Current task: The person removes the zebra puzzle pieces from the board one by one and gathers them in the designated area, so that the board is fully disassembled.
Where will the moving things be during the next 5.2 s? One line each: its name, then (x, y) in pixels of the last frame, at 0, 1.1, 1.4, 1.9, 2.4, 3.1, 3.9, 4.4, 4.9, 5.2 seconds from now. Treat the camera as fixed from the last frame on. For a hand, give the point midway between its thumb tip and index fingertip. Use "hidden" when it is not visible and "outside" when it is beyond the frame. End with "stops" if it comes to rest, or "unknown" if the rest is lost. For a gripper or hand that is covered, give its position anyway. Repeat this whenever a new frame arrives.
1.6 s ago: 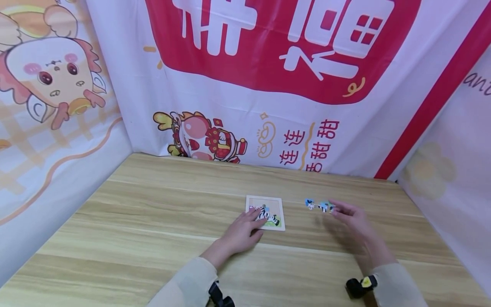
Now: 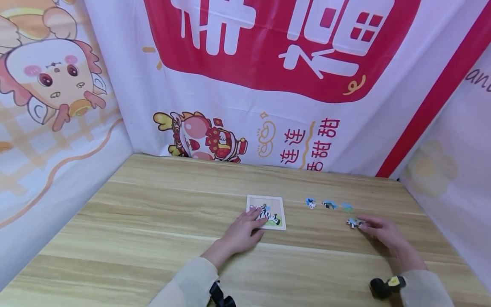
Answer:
right hand: (354, 221) (352, 220) (354, 213) (331, 202) (297, 198) (269, 206) (264, 210) (265, 210) stops

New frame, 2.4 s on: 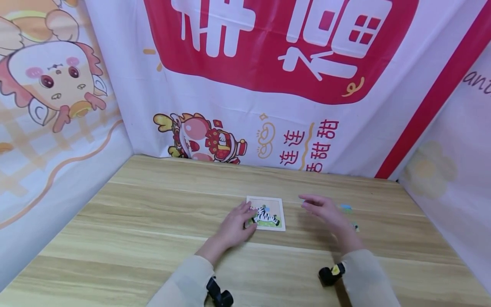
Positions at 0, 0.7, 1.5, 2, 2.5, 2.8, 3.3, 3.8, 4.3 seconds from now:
puzzle piece with striped zebra body: (265, 211) (265, 211) (265, 212) (265, 211) (265, 211) (266, 208) (280, 203) (308, 205) (334, 211)
right hand: (296, 199) (269, 207) (264, 211) (264, 210) (264, 210) (266, 207) (280, 203) (307, 204) (333, 210)

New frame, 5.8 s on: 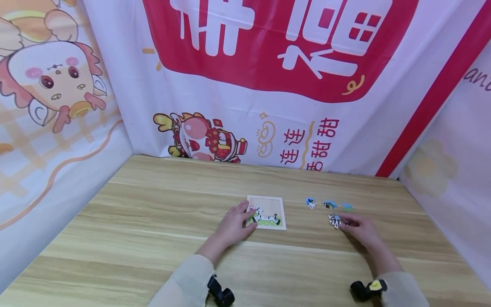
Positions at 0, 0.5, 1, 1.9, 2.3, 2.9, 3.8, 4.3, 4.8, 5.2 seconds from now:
right hand: (334, 219) (334, 219) (334, 218) (322, 203) (295, 198) (263, 202) (254, 211) stops

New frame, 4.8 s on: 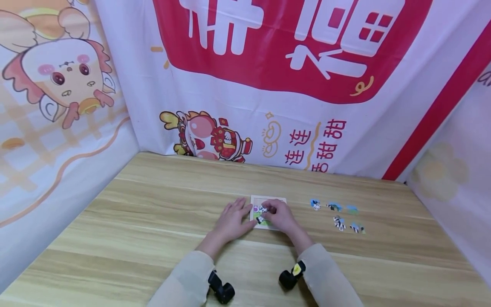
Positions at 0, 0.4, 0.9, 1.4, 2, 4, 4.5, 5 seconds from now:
puzzle piece with pink zebra muzzle: (260, 209) (261, 208) (269, 203) (290, 203) (316, 207) (320, 220) stops
right hand: (258, 210) (259, 207) (268, 202) (288, 202) (313, 206) (318, 218) (318, 217) (323, 210)

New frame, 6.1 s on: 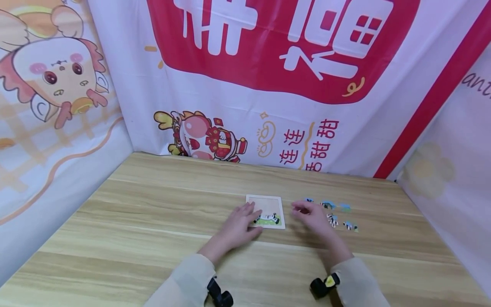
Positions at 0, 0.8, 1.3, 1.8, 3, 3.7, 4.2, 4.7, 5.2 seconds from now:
green puzzle piece with zebra hind leg: (275, 220) (275, 220) (274, 219) (275, 218) (276, 219) (294, 212) (325, 215) (349, 224) (358, 235)
right hand: (288, 208) (274, 220) (273, 221) (274, 221) (274, 219) (291, 213) (323, 216) (347, 225) (356, 236)

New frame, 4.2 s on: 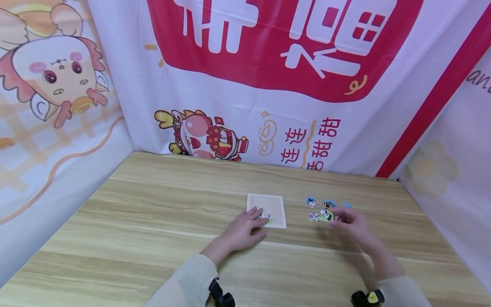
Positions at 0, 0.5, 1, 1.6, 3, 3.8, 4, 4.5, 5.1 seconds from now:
green puzzle piece with zebra hind leg: (327, 215) (351, 224) (360, 235) (360, 242) stops
right hand: (324, 216) (349, 225) (358, 236) (357, 241) (356, 242) (360, 236) (355, 228) (307, 210) (269, 214)

